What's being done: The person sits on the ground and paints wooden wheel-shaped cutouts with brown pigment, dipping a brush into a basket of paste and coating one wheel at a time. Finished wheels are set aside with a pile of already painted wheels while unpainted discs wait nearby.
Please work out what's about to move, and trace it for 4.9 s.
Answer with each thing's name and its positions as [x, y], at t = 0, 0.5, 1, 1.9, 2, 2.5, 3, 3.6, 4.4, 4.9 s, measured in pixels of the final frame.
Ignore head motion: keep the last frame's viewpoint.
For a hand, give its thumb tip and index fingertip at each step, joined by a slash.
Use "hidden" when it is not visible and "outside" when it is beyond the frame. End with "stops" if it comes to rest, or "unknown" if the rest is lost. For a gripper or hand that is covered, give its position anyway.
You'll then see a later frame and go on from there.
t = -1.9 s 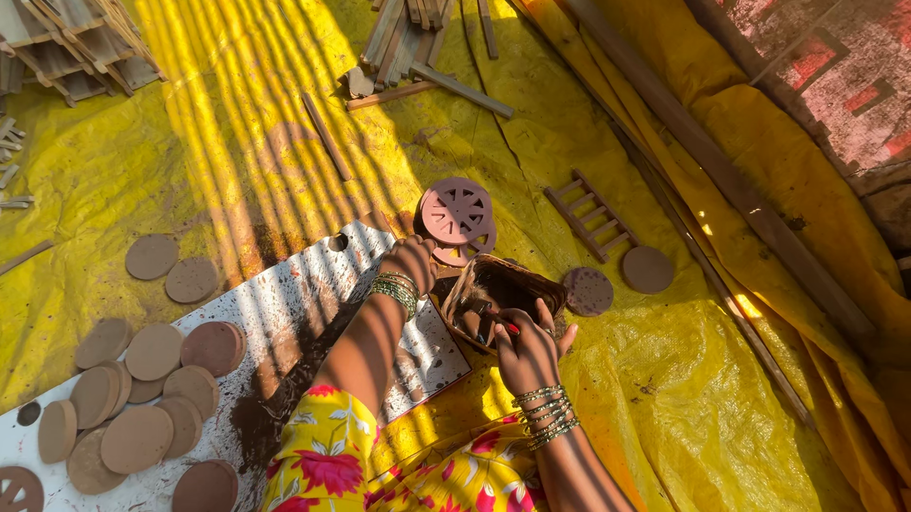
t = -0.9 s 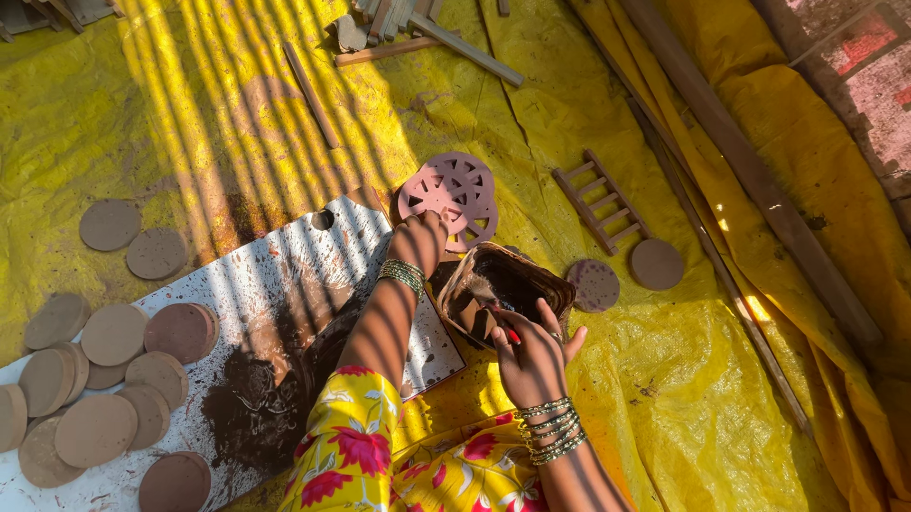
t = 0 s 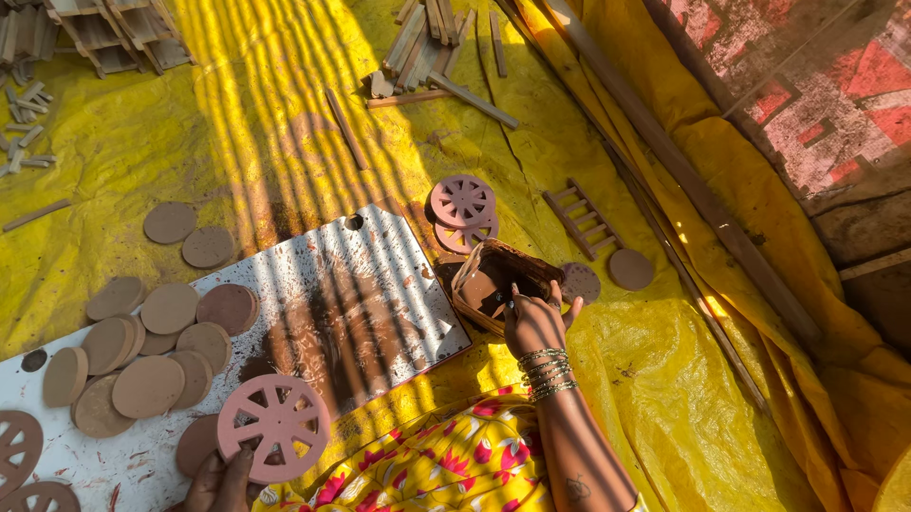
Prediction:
pink spoked wooden wheel: [273, 427] [282, 386] [304, 389] [274, 376] [276, 378] [297, 389] [296, 389] [294, 388] [290, 390] [267, 380]
red-handled paintbrush: [507, 303] [511, 304] [508, 295] [533, 298] [525, 296] [508, 278] [512, 283] [537, 279] [515, 289] [508, 287]
left hand: [249, 453]/[254, 423] [271, 404]/[271, 389] [308, 379]/[309, 364] [313, 363]/[306, 380] [313, 367]/[309, 384] [310, 379]/[311, 384] [307, 382]/[308, 386] [306, 379]/[305, 383] [310, 363]/[303, 376] [308, 360]/[299, 371]
right hand: [509, 310]/[511, 292] [512, 305]/[509, 301] [518, 293]/[519, 287] [530, 294]/[533, 287] [531, 291]/[534, 285] [505, 279]/[509, 269] [510, 277]/[513, 269] [531, 280]/[536, 274] [524, 288]/[526, 280] [508, 308]/[519, 287]

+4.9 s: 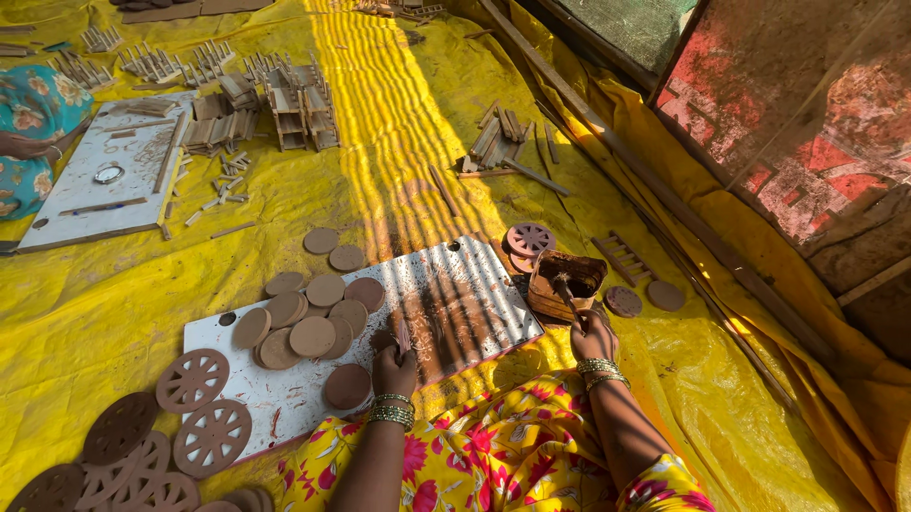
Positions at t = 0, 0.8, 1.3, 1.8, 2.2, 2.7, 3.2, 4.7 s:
pink spoked wooden wheel: [401, 336] [404, 332] [419, 342] [414, 352] [408, 349] [409, 347] [410, 341] [418, 365]
red-handled paintbrush: [569, 300] [568, 304] [560, 309] [554, 294] [549, 307] [546, 298] [540, 294] [538, 298]
left hand: [414, 344]/[405, 355] [418, 338]/[411, 344] [426, 347]/[416, 349] [421, 362]/[412, 366] [415, 360]/[407, 366] [416, 355]/[403, 354] [402, 340]/[401, 335] [411, 359]/[378, 331]
right hand: [570, 315]/[577, 302] [548, 305]/[552, 308] [539, 290]/[539, 302] [529, 297]/[528, 305] [521, 298]/[525, 312] [518, 300]/[517, 310] stops

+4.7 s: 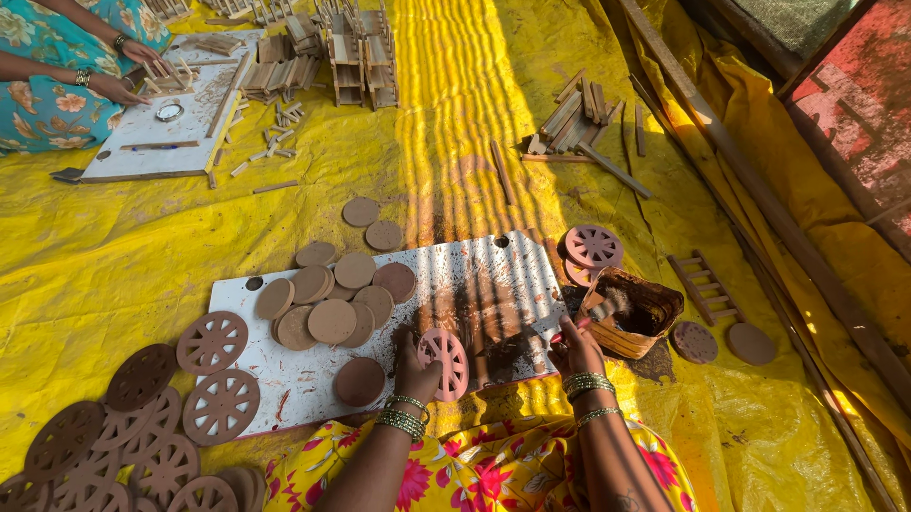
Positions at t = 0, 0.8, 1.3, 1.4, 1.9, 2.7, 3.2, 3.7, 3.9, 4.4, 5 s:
pink spoked wooden wheel: [443, 364] [425, 338] [442, 342] [443, 343] [447, 347] [445, 345] [452, 350] [457, 350] [454, 348] [454, 348] [458, 341]
red-handled paintbrush: [591, 317] [532, 293] [475, 338] [474, 338] [480, 346] [488, 344] [486, 350] [500, 348] [506, 345] stops
left hand: [437, 357]/[407, 320] [419, 345]/[414, 314] [436, 343]/[438, 330] [435, 344]/[433, 331] [439, 353]/[437, 338] [436, 355]/[432, 339] [447, 356]/[448, 334] [446, 355]/[448, 338] [444, 355]/[448, 338] [444, 354]/[444, 340] [452, 346]/[450, 330]
right hand: [562, 312]/[566, 326] [546, 338]/[533, 318] [495, 363]/[492, 338] [500, 371]/[491, 347] [516, 377]/[499, 354] [512, 390]/[498, 362] [507, 378]/[500, 363] [521, 358]/[514, 352] [527, 360]/[517, 355] [528, 356]/[519, 357] [529, 350]/[517, 350]

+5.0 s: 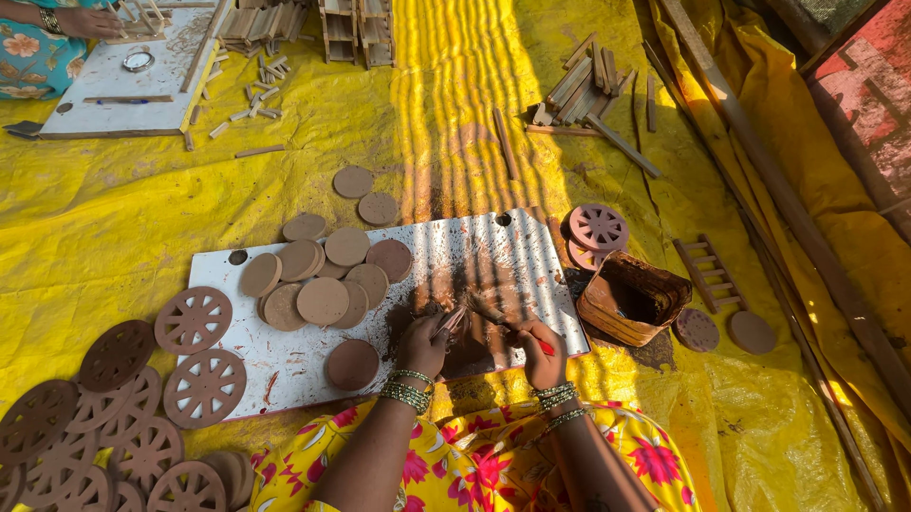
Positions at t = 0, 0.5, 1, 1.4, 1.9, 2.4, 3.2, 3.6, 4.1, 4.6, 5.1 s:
left hand: [446, 326]/[445, 310] [445, 324]/[439, 316] [447, 329]/[445, 316] [438, 323]/[438, 313] [438, 327]/[438, 314] [439, 324]/[438, 313] [429, 331]/[430, 316] [435, 338]/[429, 318] [436, 335]/[426, 317] [434, 329]/[427, 311] [431, 331]/[428, 304]

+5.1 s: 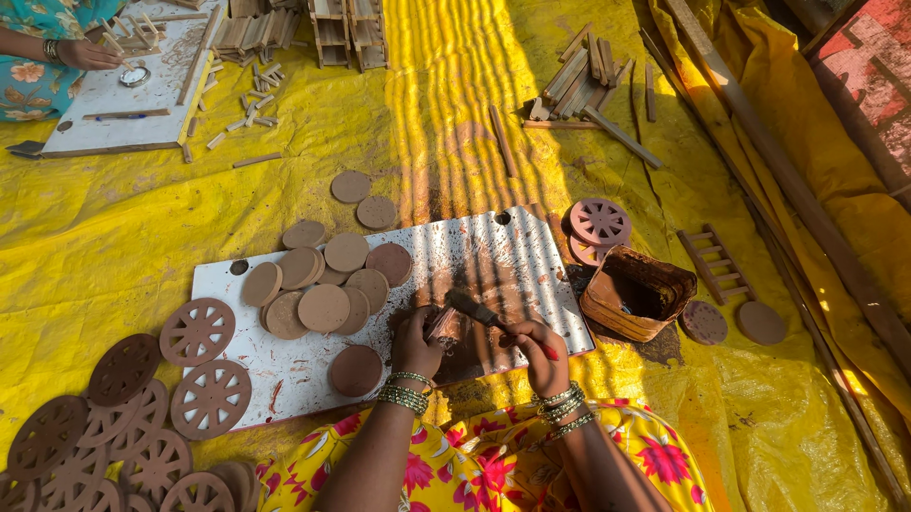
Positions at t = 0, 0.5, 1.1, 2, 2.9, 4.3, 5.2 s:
red-handled paintbrush: [495, 321] [487, 335] [500, 322] [509, 319] [509, 319] [516, 313] [518, 317]
left hand: [434, 334]/[429, 307] [437, 331]/[436, 320] [440, 322]/[437, 313] [441, 329]/[435, 321] [442, 326]/[436, 316] [434, 324]/[431, 311] [443, 328]/[436, 325]
right hand: [523, 340]/[508, 333] [519, 344]/[510, 338] [525, 339]/[513, 336] [530, 333]/[518, 330] [532, 332]/[522, 327] [538, 327]/[526, 321] [540, 326]/[527, 322]

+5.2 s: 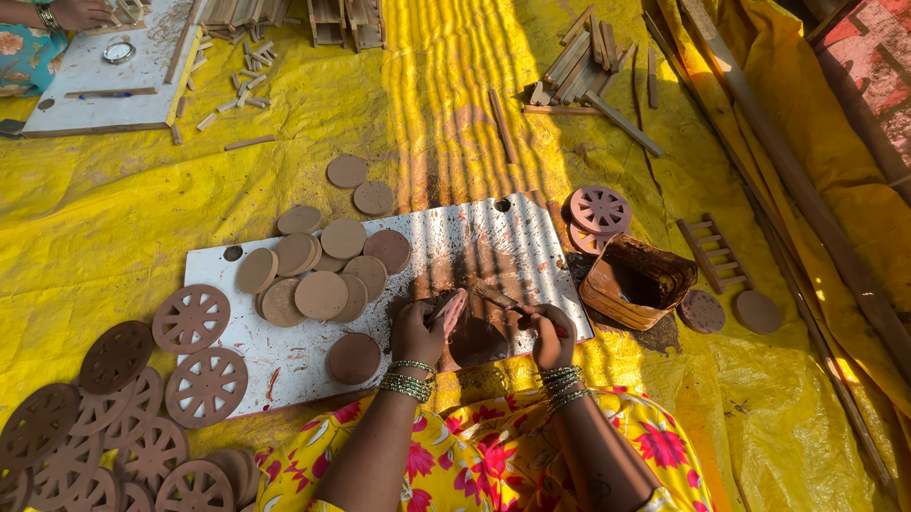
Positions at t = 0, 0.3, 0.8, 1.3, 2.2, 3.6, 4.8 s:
pink spoked wooden wheel: [450, 311] [449, 312] [444, 317] [448, 312] [432, 309] [453, 309] [446, 315]
red-handled paintbrush: [515, 306] [513, 307] [492, 317] [505, 307] [491, 316] [490, 328] [513, 303]
right hand: [537, 315]/[524, 311] [539, 315]/[526, 310] [526, 326]/[513, 324] [529, 318]/[516, 315] [523, 323]/[510, 320] [525, 331]/[513, 327] [537, 317]/[523, 311]

